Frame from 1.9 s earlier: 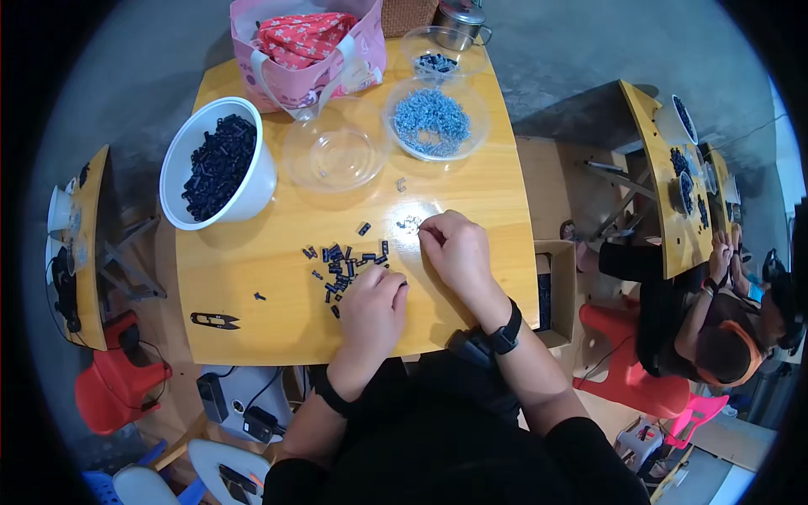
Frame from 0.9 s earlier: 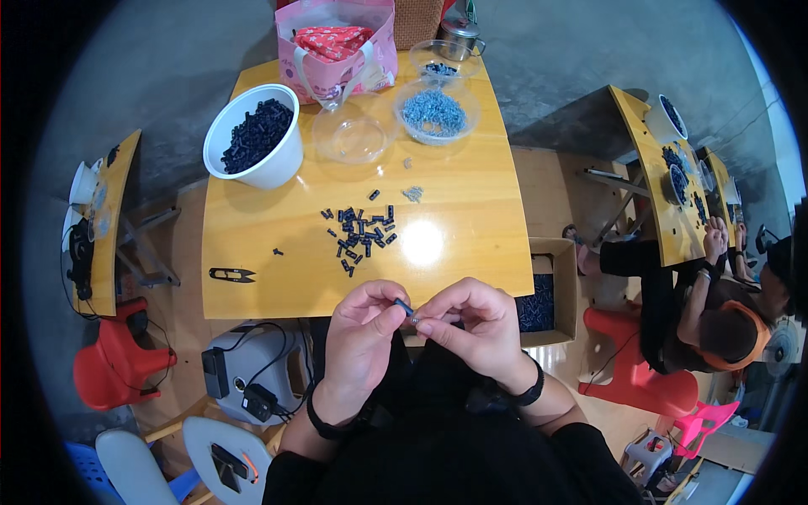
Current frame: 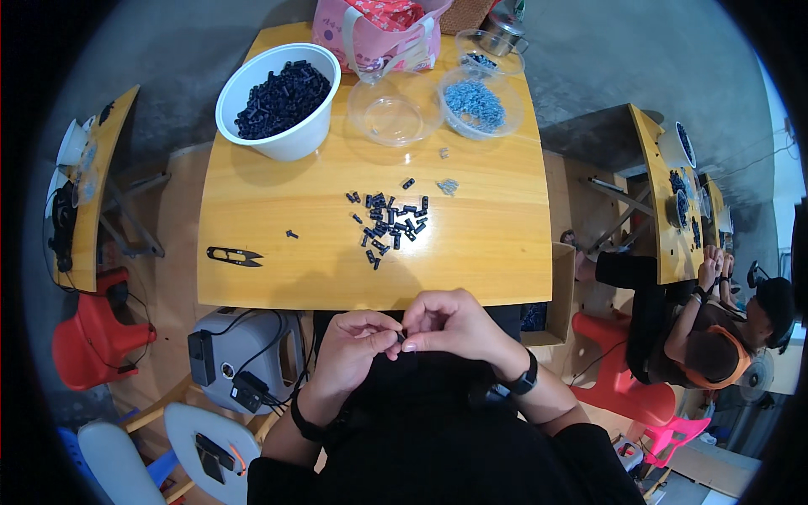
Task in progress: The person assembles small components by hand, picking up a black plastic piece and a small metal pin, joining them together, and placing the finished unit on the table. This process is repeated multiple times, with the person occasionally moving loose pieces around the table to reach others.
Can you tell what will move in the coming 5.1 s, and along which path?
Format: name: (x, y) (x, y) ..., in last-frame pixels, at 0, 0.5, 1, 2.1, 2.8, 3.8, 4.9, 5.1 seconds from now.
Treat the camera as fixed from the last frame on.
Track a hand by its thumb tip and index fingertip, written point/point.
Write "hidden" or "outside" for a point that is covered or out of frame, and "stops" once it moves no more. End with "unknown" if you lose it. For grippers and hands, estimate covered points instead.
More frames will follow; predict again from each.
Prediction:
small black plastic piece: (400, 336) (380, 312) (391, 302) (483, 343) (495, 355) (511, 392) hidden hidden
small black plastic piece: (419, 229) (418, 229) (413, 219) (528, 335) (527, 361) (540, 391) hidden hidden
left hand: (390, 336)/(396, 329) (370, 313)/(375, 303) (381, 305)/(386, 295) (471, 352)/(480, 331) (486, 362)/(496, 341) (508, 404)/(511, 381) (377, 274)/(371, 271) (376, 271)/(373, 265)
right hand: (407, 345)/(410, 329) (427, 235)/(427, 226) (418, 225)/(420, 217) (498, 349)/(515, 332) (497, 378)/(509, 353) (519, 412)/(486, 388) (571, 287)/(584, 272) (522, 242)/(526, 231)

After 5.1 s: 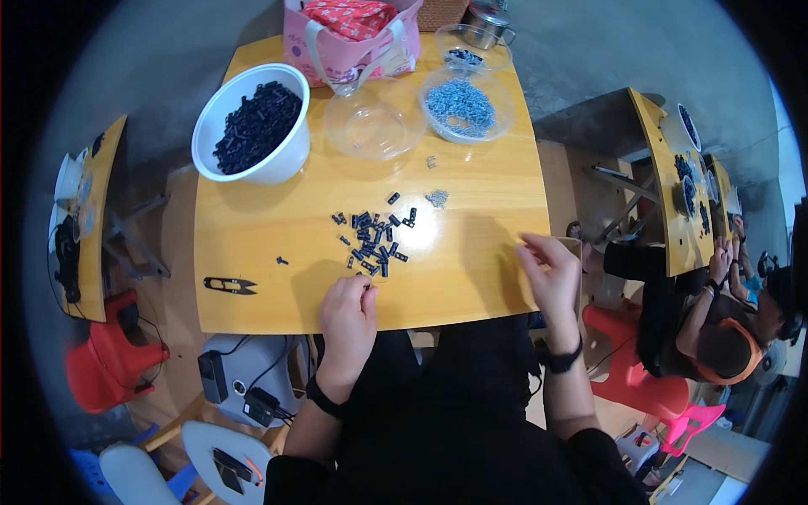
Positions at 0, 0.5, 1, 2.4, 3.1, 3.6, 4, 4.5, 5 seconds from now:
small black plastic piece: (394, 198) (394, 198) (388, 197) (395, 311) (409, 340) (406, 357) (380, 350) (331, 320) (360, 328)
small metal pin: hidden hidden hidden (419, 281) (431, 348) (410, 359) hidden hidden hidden
left hand: (371, 289)/(367, 284) (355, 282)/(347, 268) (386, 200)/(382, 192) (399, 320)/(396, 302) (401, 336)/(404, 316) (399, 361)/(394, 349) (369, 348)/(370, 342) (321, 324)/(325, 312) (351, 335)/(355, 314)
right hand: (521, 249)/(525, 237) (432, 201)/(436, 202) (441, 224)/(444, 221) (422, 272)/(427, 270) (441, 351)/(450, 339) (420, 356)/(423, 344) (383, 341)/(385, 325) (359, 267)/(359, 263) (407, 307)/(391, 312)

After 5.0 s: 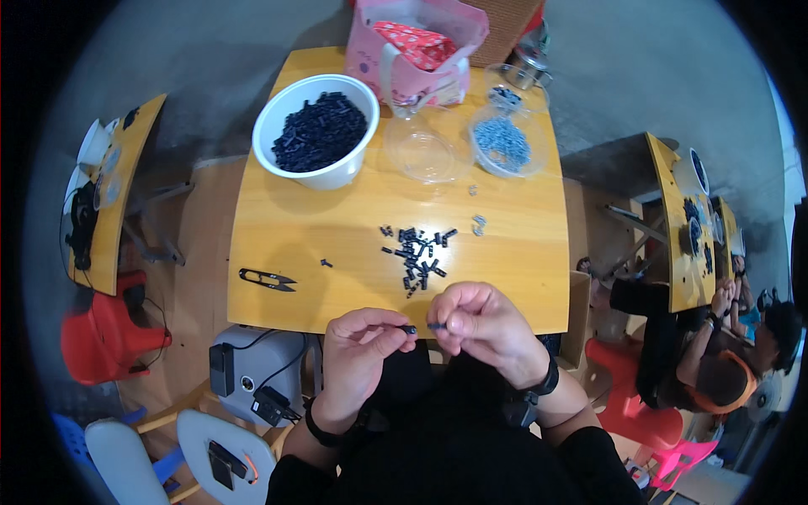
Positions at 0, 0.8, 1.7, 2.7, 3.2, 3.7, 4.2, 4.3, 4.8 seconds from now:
small black plastic piece: (408, 330) (535, 371) (535, 388) hidden hidden hidden hidden hidden hidden
small black plastic piece: (436, 326) (541, 369) (543, 387) hidden hidden hidden hidden hidden hidden
left hand: (397, 335)/(403, 317) (532, 372)/(534, 362) (534, 396)/(538, 373) (404, 299)/(400, 292) (405, 300)/(404, 291) (399, 306)/(395, 297) (386, 299)/(388, 292) (389, 297)/(393, 286) (391, 333)/(396, 325)
right hand: (455, 312)/(438, 317) (552, 360)/(538, 363) (566, 386)/(502, 377) (573, 309)/(583, 295) (482, 239)/(484, 232) (483, 240)/(485, 235) (473, 317)/(474, 312) (485, 318)/(484, 315) (549, 326)/(551, 319)

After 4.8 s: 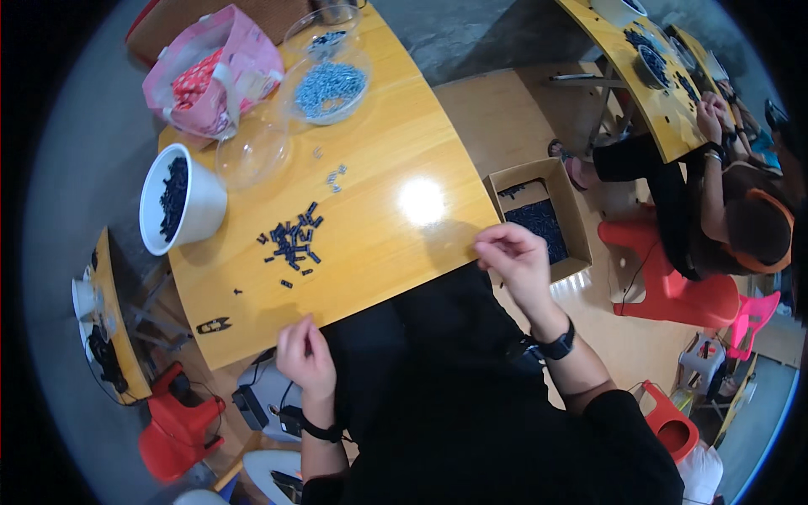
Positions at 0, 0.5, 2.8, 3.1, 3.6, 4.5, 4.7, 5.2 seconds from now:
small black plastic piece: hidden hidden (339, 335) (314, 330) (287, 324) (334, 334) (358, 329) (400, 316)
small black plastic piece: (287, 284) (287, 284) (287, 284) (287, 284) (290, 299) (300, 341) (332, 338) (394, 317)
left hand: (315, 327)/(315, 318) (405, 333)/(404, 329) (333, 340)/(328, 327) (330, 348)/(325, 338) (288, 331)/(285, 321) (334, 336)/(323, 327) (354, 331)/(345, 322) (398, 318)/(390, 308)
right hand: (480, 248)/(478, 240) (493, 280)/(495, 271) (346, 331)/(347, 317) (333, 346)/(340, 328) (319, 274)/(321, 267) (346, 327)/(344, 326) (370, 326)/(366, 325) (411, 310)/(395, 293)

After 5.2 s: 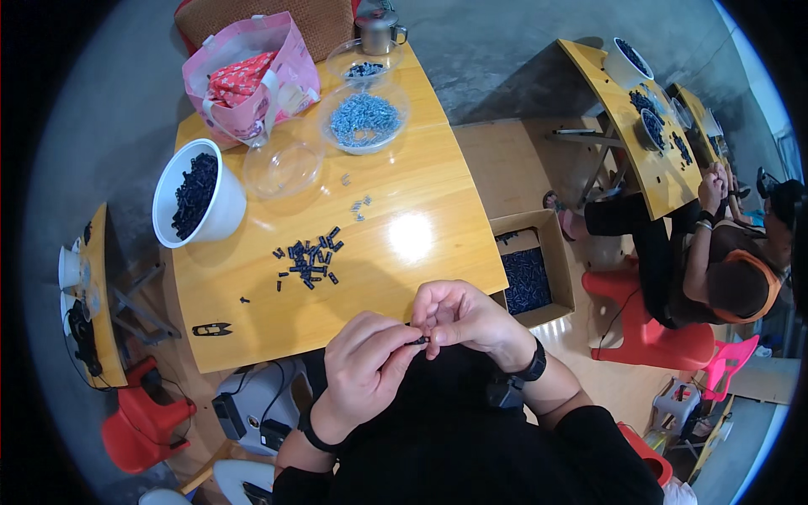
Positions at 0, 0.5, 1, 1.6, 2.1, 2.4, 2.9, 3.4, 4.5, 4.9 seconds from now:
small black plastic piece: hidden hidden hidden hidden hidden hidden hidden hidden (313, 306) (334, 332)
small metal pin: hidden hidden hidden hidden hidden hidden hidden hidden (345, 217) (345, 335)
left hand: (418, 343)/(414, 333) (429, 342)/(427, 330) (430, 339)/(424, 313) (316, 336)/(312, 327) (282, 315)/(275, 306) (288, 295)/(272, 281) (289, 296)/(285, 294) (309, 298)/(299, 288) (316, 315)/(311, 305) (335, 342)/(327, 325)
right hand: (429, 337)/(414, 321) (450, 336)/(408, 334) (450, 322)/(404, 333) (583, 247)/(575, 248) (506, 196)/(508, 183) (357, 217)/(358, 207) (363, 217)/(363, 214) (373, 229)/(374, 219) (363, 215)/(357, 211) (362, 332)/(359, 310)

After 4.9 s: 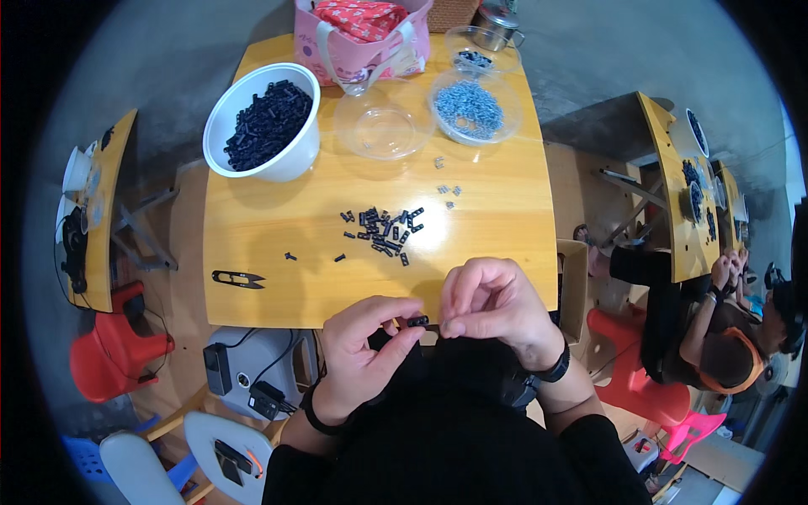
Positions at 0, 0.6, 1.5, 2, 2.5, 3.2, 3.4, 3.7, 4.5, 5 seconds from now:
small black plastic piece: (418, 321) (397, 313) (375, 305) (356, 298) (383, 295) (440, 347) (460, 357) (480, 375) (490, 410) (487, 403)
small black plastic piece: hidden hidden hidden hidden (422, 257) (466, 341) (481, 345) (493, 373) (494, 411) (491, 406)
left hand: (414, 331)/(413, 313) (450, 375)/(452, 370) (370, 311)/(372, 300) (352, 305)/(353, 293) (380, 302)/(381, 292) (432, 355)/(432, 339) (454, 365)/(456, 350) (472, 380)/(475, 369) (481, 407)/(485, 403) (479, 409)/(483, 397)
right hand: (454, 328)/(459, 306) (462, 380)/(445, 336) (413, 264)/(421, 260) (407, 256)/(410, 245) (422, 259)/(424, 257) (471, 343)/(468, 332) (488, 351)/(485, 333) (501, 378)/(500, 365) (496, 418)/(502, 410) (498, 418)/(499, 407)

